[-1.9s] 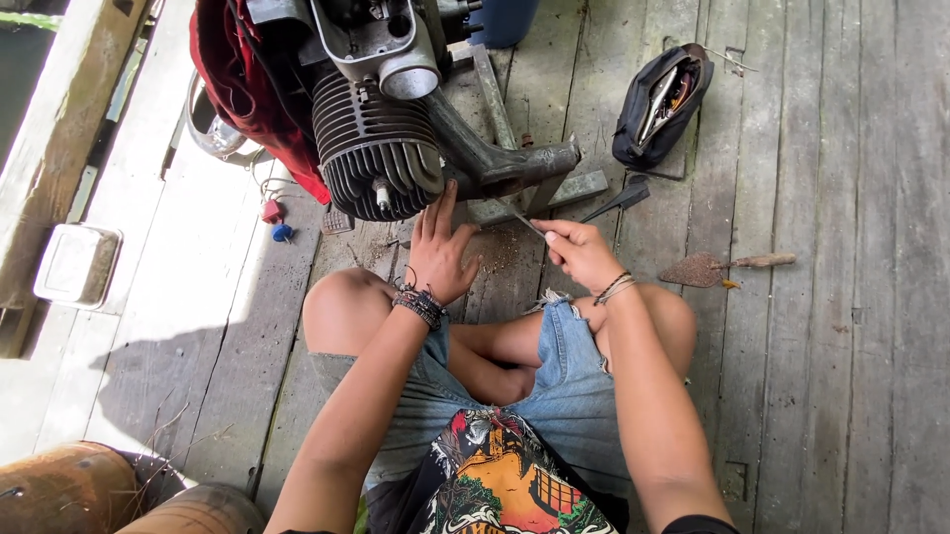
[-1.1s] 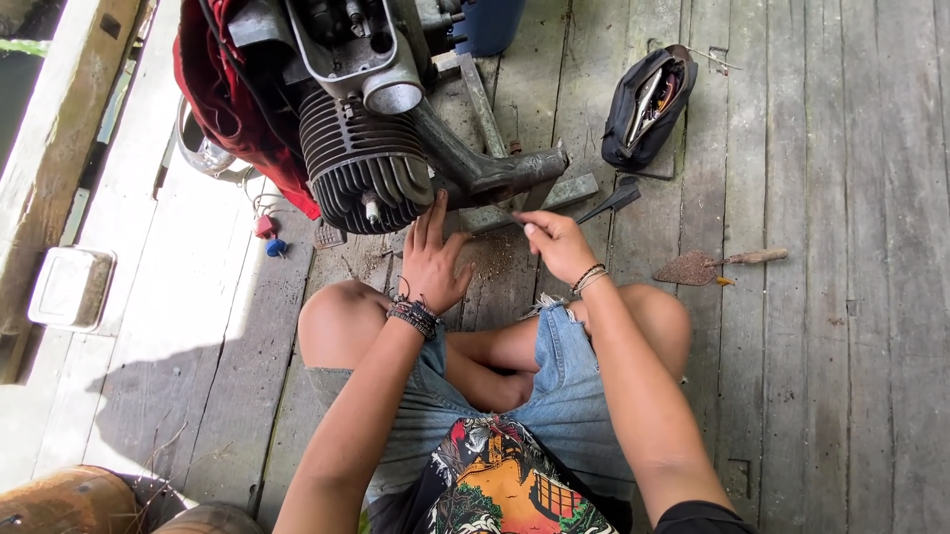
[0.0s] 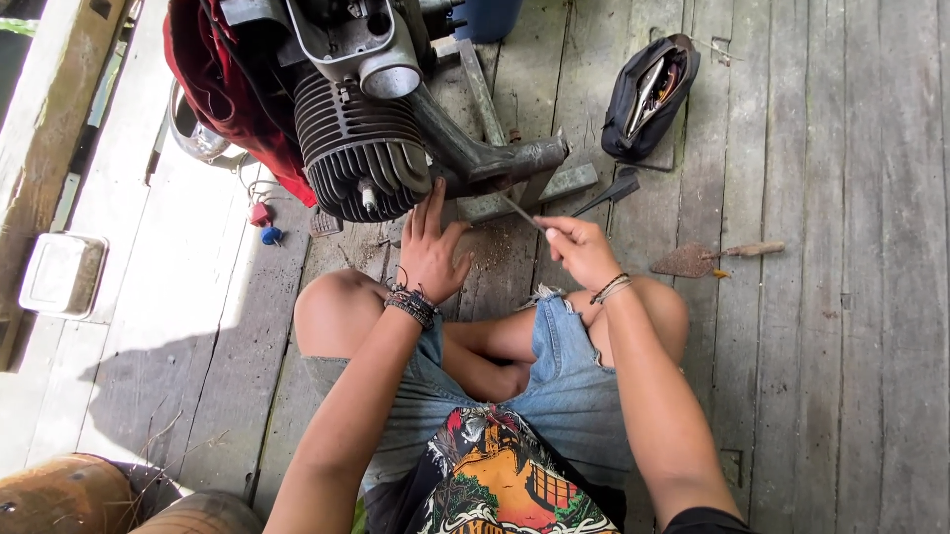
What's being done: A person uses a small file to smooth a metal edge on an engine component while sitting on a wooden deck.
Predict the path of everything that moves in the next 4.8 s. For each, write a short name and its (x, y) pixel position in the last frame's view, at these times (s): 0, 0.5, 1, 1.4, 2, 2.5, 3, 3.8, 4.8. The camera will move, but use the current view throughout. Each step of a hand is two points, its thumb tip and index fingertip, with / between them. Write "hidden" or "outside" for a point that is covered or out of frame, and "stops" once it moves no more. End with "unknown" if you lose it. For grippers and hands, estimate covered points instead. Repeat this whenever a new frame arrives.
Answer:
thin metal file: (524, 215) (530, 214) (523, 226) (520, 236) (523, 213) (529, 225) (519, 225) (491, 204) (494, 211)
right hand: (551, 232)/(538, 219) (561, 239)/(548, 224) (558, 256)/(546, 240) (554, 264)/(543, 250) (553, 239)/(541, 224) (564, 253)/(550, 238) (550, 252)/(537, 237) (505, 217)/(492, 205) (520, 223)/(507, 213)

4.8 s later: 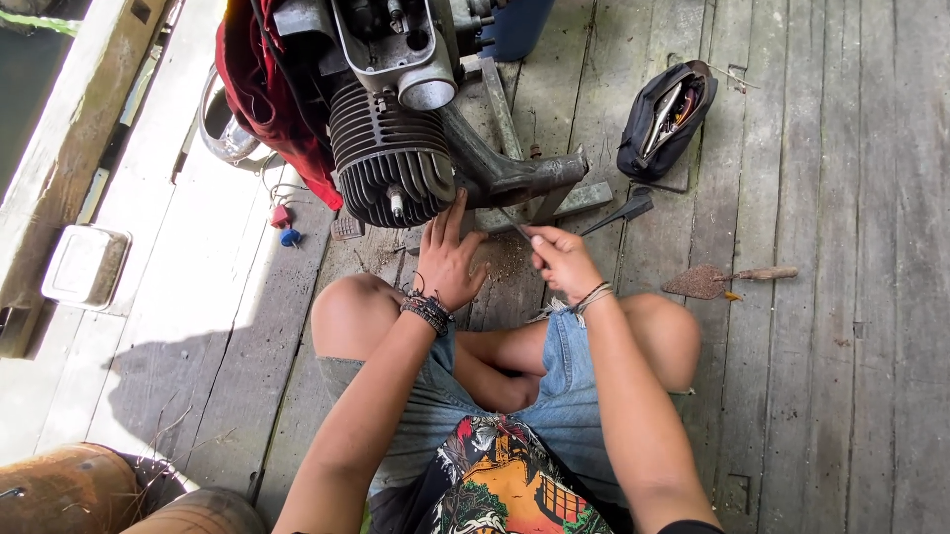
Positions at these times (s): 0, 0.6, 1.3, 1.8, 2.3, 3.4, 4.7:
thin metal file: (514, 224) (534, 229) (542, 235) (541, 249) (521, 215) (557, 231) (527, 243)
right hand: (539, 237)/(526, 227) (556, 242)/(544, 231) (570, 255)/(559, 243) (571, 274)/(560, 262) (536, 229)/(527, 217) (606, 245)/(590, 236) (561, 273)/(549, 262)

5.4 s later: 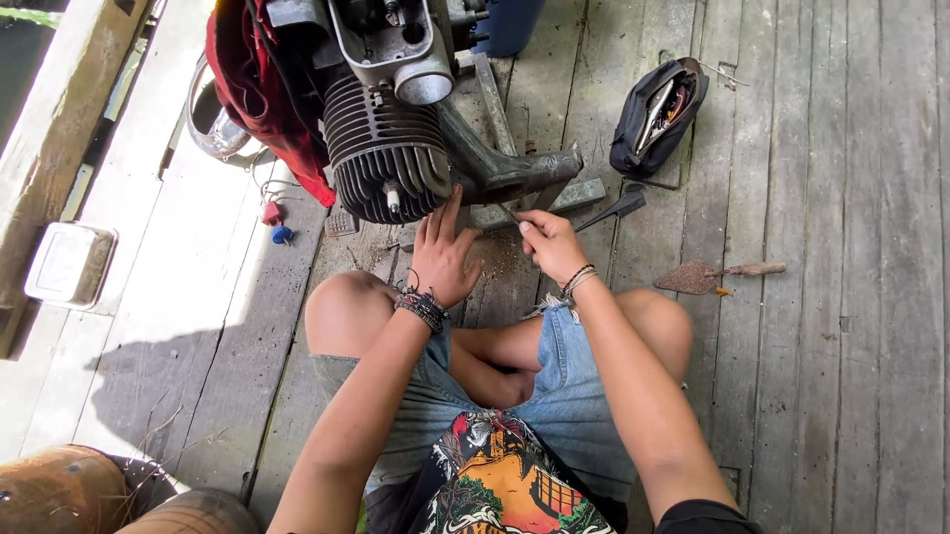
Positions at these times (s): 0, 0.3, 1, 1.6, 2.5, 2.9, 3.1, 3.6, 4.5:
thin metal file: (508, 212) (505, 210) (504, 212) (517, 208) (526, 223) (535, 234) (535, 226) (536, 239) (541, 230)
right hand: (526, 225)/(516, 214) (518, 217)/(508, 209) (517, 217)/(507, 212) (529, 215)/(520, 210) (545, 247)/(540, 237) (558, 268)/(556, 262) (564, 262)/(561, 259) (563, 274)/(560, 271) (564, 279)/(563, 274)

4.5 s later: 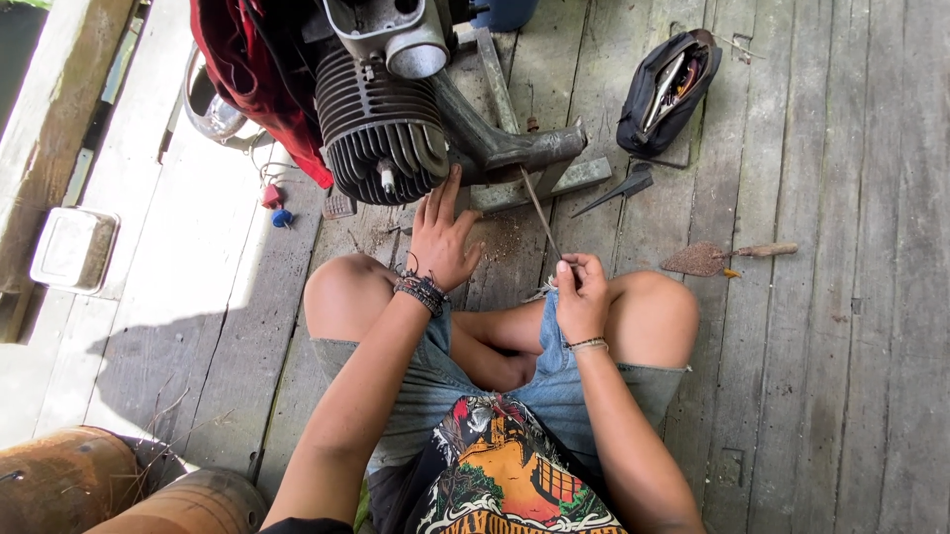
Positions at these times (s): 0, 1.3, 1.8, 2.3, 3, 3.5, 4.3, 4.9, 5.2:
thin metal file: (540, 214) (537, 214) (533, 217) (525, 224) (526, 229) (529, 227) (526, 228) (524, 230) (512, 229)
right hand: (564, 264)/(563, 259) (558, 266)/(551, 258) (553, 261)/(543, 257) (542, 255)/(530, 254) (549, 263)/(538, 263) (549, 268)/(541, 266) (547, 269)/(538, 270) (543, 269)/(534, 269) (535, 266)/(526, 266)

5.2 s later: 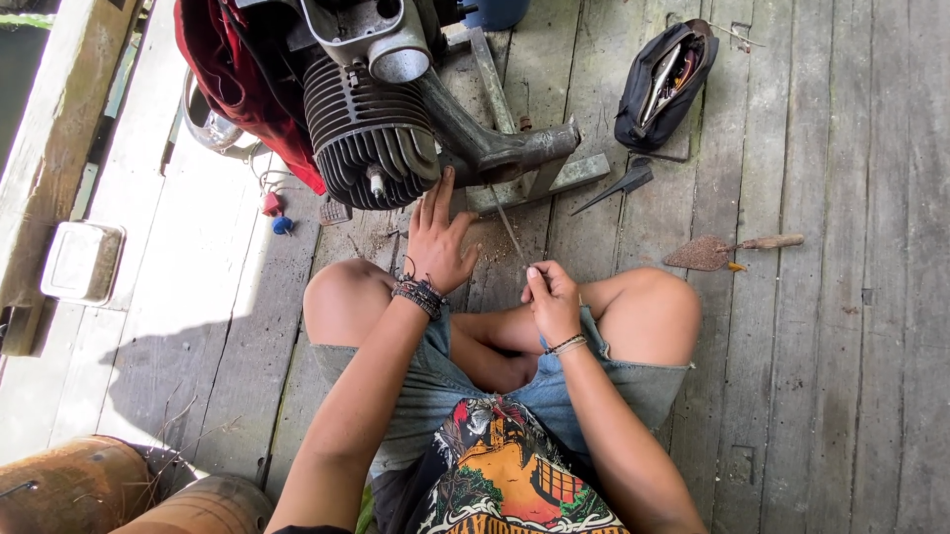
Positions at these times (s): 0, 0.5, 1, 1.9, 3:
thin metal file: (511, 233) (511, 193) (527, 184) (518, 207) (526, 209)
right hand: (534, 270)/(526, 270) (524, 207)/(519, 210) (545, 197)/(541, 196) (536, 224)/(529, 224) (547, 229)/(542, 232)

